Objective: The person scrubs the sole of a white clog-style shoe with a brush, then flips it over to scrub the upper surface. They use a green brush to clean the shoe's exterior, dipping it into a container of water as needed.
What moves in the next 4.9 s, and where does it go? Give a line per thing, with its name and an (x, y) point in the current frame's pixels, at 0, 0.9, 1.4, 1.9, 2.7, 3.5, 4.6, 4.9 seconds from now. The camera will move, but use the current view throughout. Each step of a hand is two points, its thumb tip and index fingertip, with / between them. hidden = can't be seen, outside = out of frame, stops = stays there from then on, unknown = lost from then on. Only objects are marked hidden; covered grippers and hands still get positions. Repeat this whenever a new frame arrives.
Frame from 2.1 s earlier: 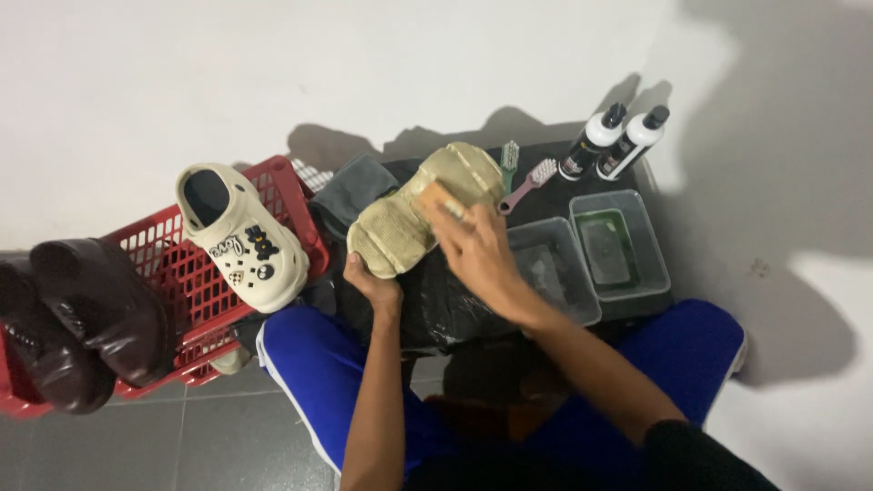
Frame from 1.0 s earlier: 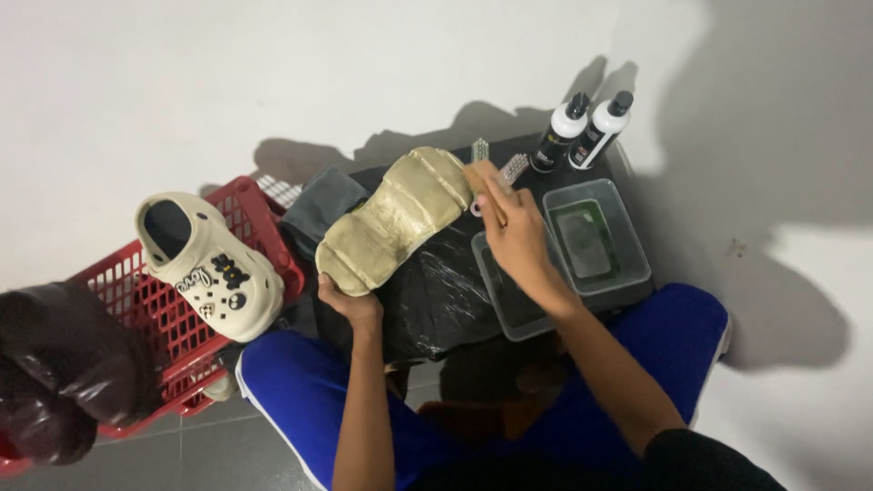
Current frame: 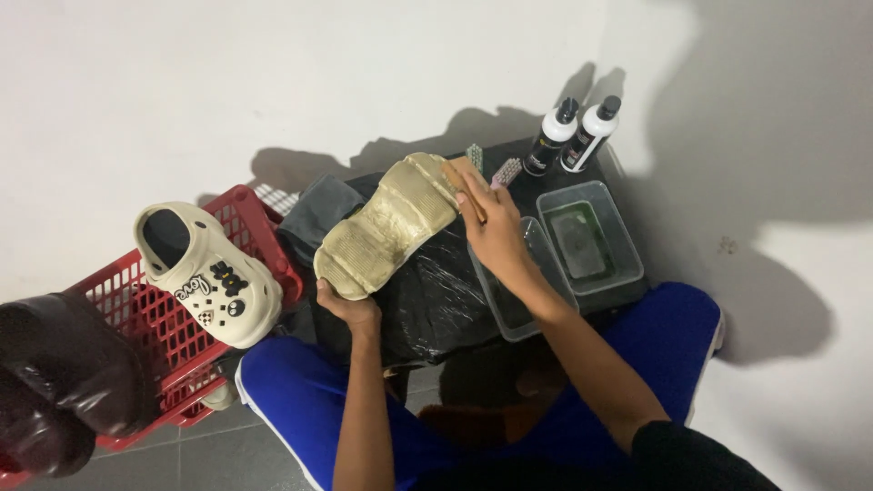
right hand: (456, 200)/(462, 174) (476, 189)/(482, 163) (471, 195)/(475, 165) (470, 196)/(474, 168) (461, 211)/(464, 185) (440, 217)/(441, 186) (458, 207)/(461, 177) (445, 212)/(446, 184)

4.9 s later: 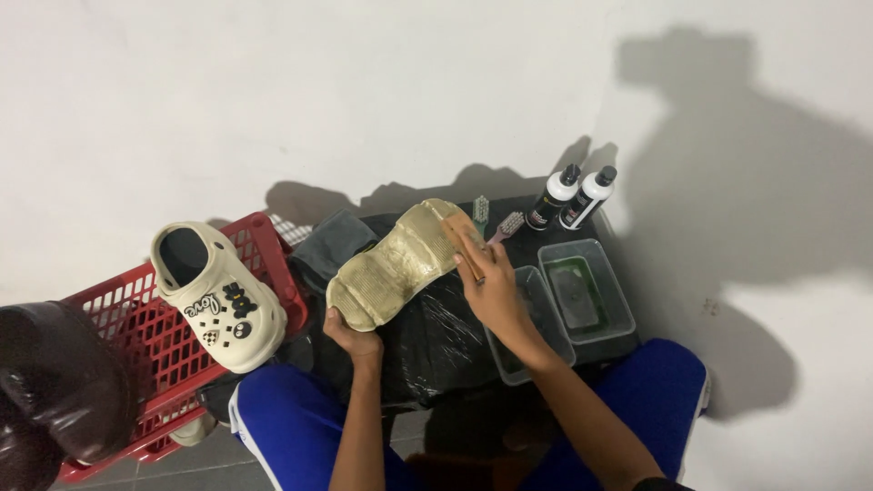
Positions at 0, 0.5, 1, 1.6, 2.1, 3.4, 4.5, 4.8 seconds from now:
wooden scrub brush: (464, 244) (473, 242) (463, 247) (481, 239) (464, 246) (473, 245) (419, 277) (412, 284)
left hand: (331, 307)/(340, 281) (331, 308)/(340, 281) (328, 307)/(335, 278) (331, 306)/(336, 278) (328, 304)/(334, 277) (328, 306)/(334, 278) (325, 277)/(355, 272) (334, 266)/(366, 268)
right hand: (456, 254)/(459, 228) (466, 251)/(472, 227) (451, 260)/(454, 233) (465, 248)/(474, 223) (453, 259)/(458, 231) (459, 253)/(469, 225) (412, 292)/(409, 262) (406, 303)/(401, 272)

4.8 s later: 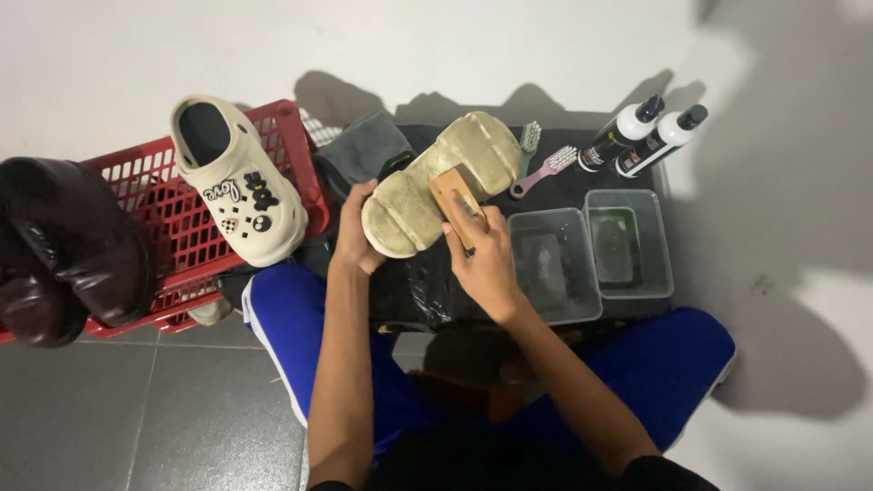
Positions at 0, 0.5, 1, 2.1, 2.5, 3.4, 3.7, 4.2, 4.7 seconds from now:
white clog with checkered bow: (439, 184) (451, 168) (407, 118) (384, 140) (375, 149) (401, 160) (409, 160) (414, 159) (415, 169)
wooden scrub brush: (458, 206) (526, 205) (533, 264) (472, 203) stops
green plastic brush: (528, 147) (528, 147) (528, 147) (528, 147) (528, 147) (538, 142) (531, 149) (535, 132) (501, 231)
left hand: (371, 176)/(403, 186) (395, 200)/(406, 184) (346, 167)/(377, 159) (321, 151)/(354, 140) (306, 156)/(345, 136) (342, 143)/(372, 140) (343, 150)/(372, 146) (344, 151)/(373, 145) (374, 155)/(393, 162)
right hand: (446, 228)/(447, 191) (470, 242)/(475, 199) (532, 230)/(494, 237) (501, 198)/(462, 222) (493, 163)/(502, 165) (536, 165)/(572, 140) (531, 169)/(561, 152) (538, 136)/(536, 133) (508, 241)/(513, 238)

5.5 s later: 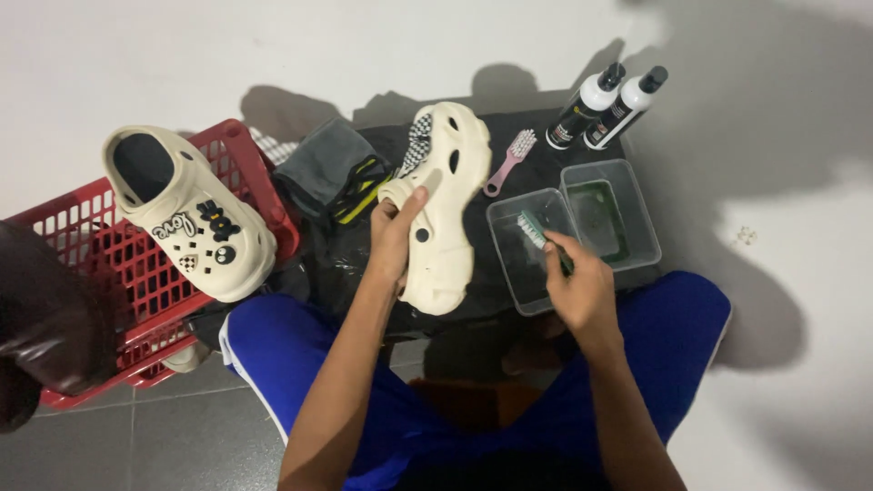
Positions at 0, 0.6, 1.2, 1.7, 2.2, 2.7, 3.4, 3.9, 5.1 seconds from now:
white clog with checkered bow: (439, 205) (454, 222) (449, 219) (426, 233) (420, 234) (428, 231) stops
green plastic brush: (546, 241) (528, 230) (516, 226) (516, 216) (516, 217) (535, 189) (503, 210) (522, 178) (524, 170)
left hand: (422, 187)/(420, 201) (442, 185)/(428, 216) (453, 200)/(440, 214) (418, 211)/(412, 218) (420, 204)/(398, 211) (430, 208)/(427, 222) (430, 215)/(421, 223) stops
right hand: (549, 248)/(543, 236) (528, 241)/(527, 235) (519, 232)/(521, 229) (519, 218)/(518, 213) (520, 222)/(521, 215) (536, 184)/(532, 181) (500, 212)/(509, 200) (518, 180)/(526, 176) (521, 170)/(528, 167)

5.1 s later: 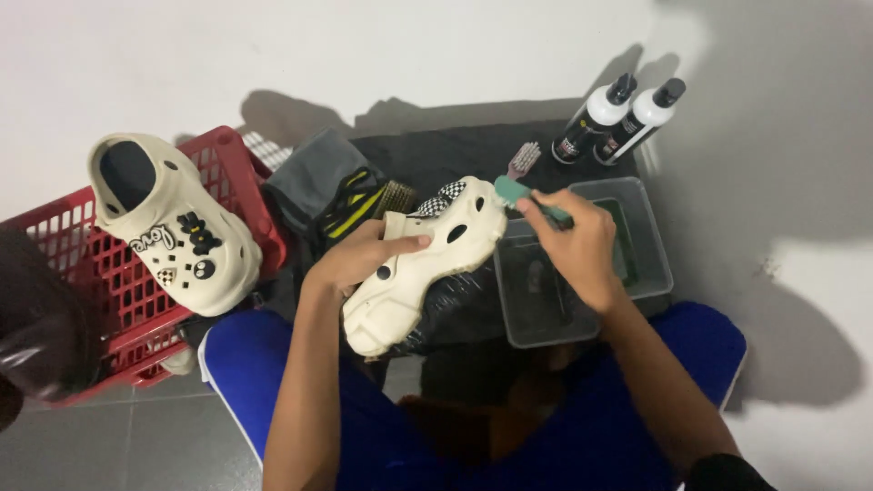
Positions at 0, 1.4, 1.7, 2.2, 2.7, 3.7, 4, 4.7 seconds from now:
green plastic brush: (529, 202) (514, 228) (510, 230) (527, 203) (485, 228) (501, 196) (496, 194) (507, 203)
right hand: (525, 202)/(534, 198) (505, 233)/(517, 226) (501, 237)/(516, 230) (517, 207)/(530, 202) (481, 234)/(495, 225) (497, 202)/(510, 198) (487, 205)/(501, 202) (499, 210)/(514, 205)

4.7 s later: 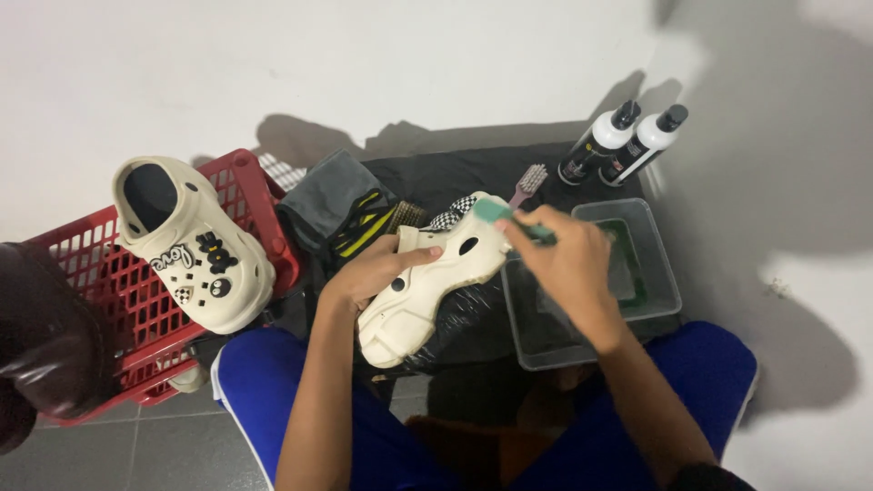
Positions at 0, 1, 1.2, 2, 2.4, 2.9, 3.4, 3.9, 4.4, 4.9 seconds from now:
green plastic brush: (513, 221) (517, 220) (516, 213) (516, 208) (496, 234) (499, 238) (513, 217) (502, 225) (496, 231) (510, 223)
right hand: (506, 228)/(520, 224) (512, 219)/(520, 220) (507, 216)/(520, 215) (500, 222)/(515, 220) (487, 242)/(500, 234) (488, 246)/(503, 236) (504, 219)/(515, 214) (489, 230)/(504, 223) (486, 238)/(502, 226) (494, 227)/(512, 222)

